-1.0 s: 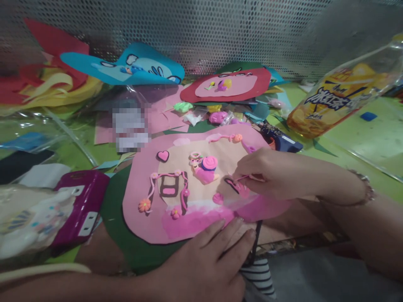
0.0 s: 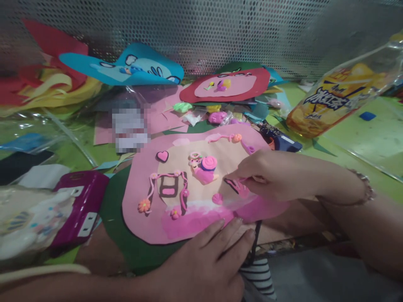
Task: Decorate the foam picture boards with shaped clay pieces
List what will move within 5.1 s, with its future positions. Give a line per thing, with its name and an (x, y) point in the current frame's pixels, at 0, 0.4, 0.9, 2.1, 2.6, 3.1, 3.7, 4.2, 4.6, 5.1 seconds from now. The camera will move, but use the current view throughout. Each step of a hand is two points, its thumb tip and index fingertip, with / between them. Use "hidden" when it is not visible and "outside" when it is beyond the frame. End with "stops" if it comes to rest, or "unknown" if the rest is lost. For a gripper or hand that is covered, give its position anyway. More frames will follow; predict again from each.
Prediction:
left hand: (242, 278)/(240, 264) (243, 276)/(244, 259) (242, 275)/(243, 259) (241, 278)/(243, 259) (240, 277)/(238, 259) (241, 274)/(237, 260) (241, 279)/(237, 262) (241, 275)/(239, 261) (244, 265)/(251, 241) (228, 212)/(228, 228)

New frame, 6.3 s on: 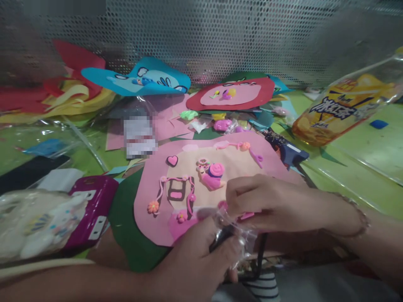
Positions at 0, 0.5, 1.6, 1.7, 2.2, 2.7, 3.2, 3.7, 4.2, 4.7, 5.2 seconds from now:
pink decorated foam board: (212, 190) (212, 190) (212, 190) (212, 190) (211, 184) (210, 183) (209, 182) (209, 182) (209, 182) (202, 178) (201, 178)
thin pink clay tool: (247, 216) (253, 218) hidden hidden (254, 167) (257, 159) (256, 156) (259, 152) (264, 149) stops
left hand: (240, 234)/(236, 249) (244, 236)/(233, 272) (258, 300)/outside (253, 284)/(263, 269) (235, 264)/(233, 272) (239, 270)/(234, 279) (240, 267)/(236, 275) (239, 268)/(234, 275) (239, 267)/(235, 272) (232, 263)/(231, 268) (232, 260)/(229, 268)
right hand: (236, 226)/(230, 233) (244, 223)/(239, 229) (239, 168)/(221, 167) (239, 169)/(223, 170) (235, 173)/(242, 180) (235, 178)/(244, 177) (239, 172)/(234, 175) (244, 164)/(237, 175) (257, 171)/(255, 174) (258, 177)/(263, 172) (249, 172)/(241, 175)

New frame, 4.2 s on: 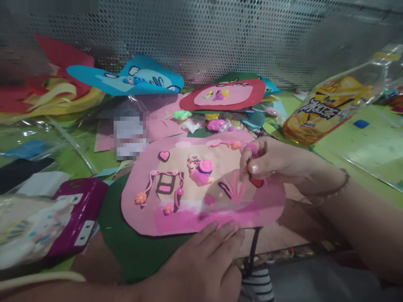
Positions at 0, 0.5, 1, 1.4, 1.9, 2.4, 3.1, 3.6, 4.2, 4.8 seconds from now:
pink decorated foam board: (202, 182) (194, 179) stops
thin pink clay tool: (253, 148) (250, 147) (250, 148) (255, 145) (256, 146) (246, 154) (247, 152) (244, 156) (243, 168) (239, 176)
left hand: (232, 266)/(228, 271) (225, 262)/(224, 268) (225, 260)/(223, 267) (226, 260)/(221, 268) (228, 260)/(229, 243) (229, 261)/(224, 261) (226, 261)/(221, 268) stops
right hand: (247, 170)/(246, 173) (247, 176)/(253, 171) (239, 171)/(232, 175) (247, 175)/(245, 168) (243, 178)/(239, 172) (230, 182)/(232, 180) (231, 184)/(231, 180) (230, 184)/(233, 187) (229, 185)/(244, 188) (235, 185)/(231, 193)

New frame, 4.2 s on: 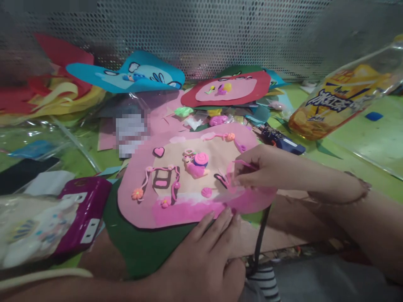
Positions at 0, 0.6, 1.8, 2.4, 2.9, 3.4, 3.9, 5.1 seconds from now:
thin pink clay tool: (247, 165) (243, 173) (245, 166) (247, 165) (249, 158) (249, 160) (250, 159) (252, 146)
right hand: (234, 182)/(249, 186) (239, 183)/(235, 191) (236, 179)/(223, 184) (237, 185)/(224, 181) (236, 178)/(228, 183) (238, 183)/(228, 181) (237, 186)/(240, 184) (237, 167)/(239, 172)

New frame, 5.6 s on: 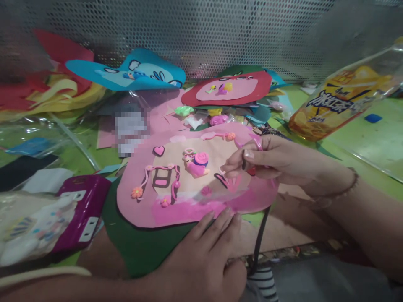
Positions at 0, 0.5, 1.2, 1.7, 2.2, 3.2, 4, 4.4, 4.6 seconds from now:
thin pink clay tool: (257, 141) (261, 135) (257, 134) (244, 153) (251, 151) (245, 164) stops
dark clay strip: (244, 159) (250, 156) (235, 165) (226, 169) (236, 170) (231, 173) hidden hidden hidden
right hand: (241, 158)/(232, 170) (246, 155)/(242, 162) (244, 151)/(246, 154) (229, 174)/(226, 175) (237, 182)/(234, 177) (240, 181)/(228, 185) (238, 181)/(235, 183) (234, 177)/(230, 181) (233, 174)/(248, 184)

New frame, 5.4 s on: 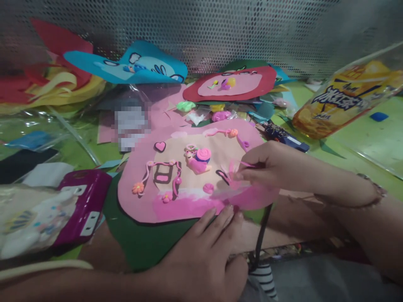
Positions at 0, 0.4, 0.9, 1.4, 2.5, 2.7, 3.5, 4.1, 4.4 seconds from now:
thin pink clay tool: (251, 165) (252, 163) (252, 163) (251, 165) (249, 161) (250, 165) (247, 169) (245, 172) (246, 175)
right hand: (235, 178)/(254, 186) (240, 178)/(237, 184) (240, 179)/(243, 185) (238, 179)/(253, 185) (238, 169)/(243, 181) (236, 173)/(251, 183) (237, 180)/(242, 184) (234, 181)/(247, 186) (238, 183)/(251, 188)

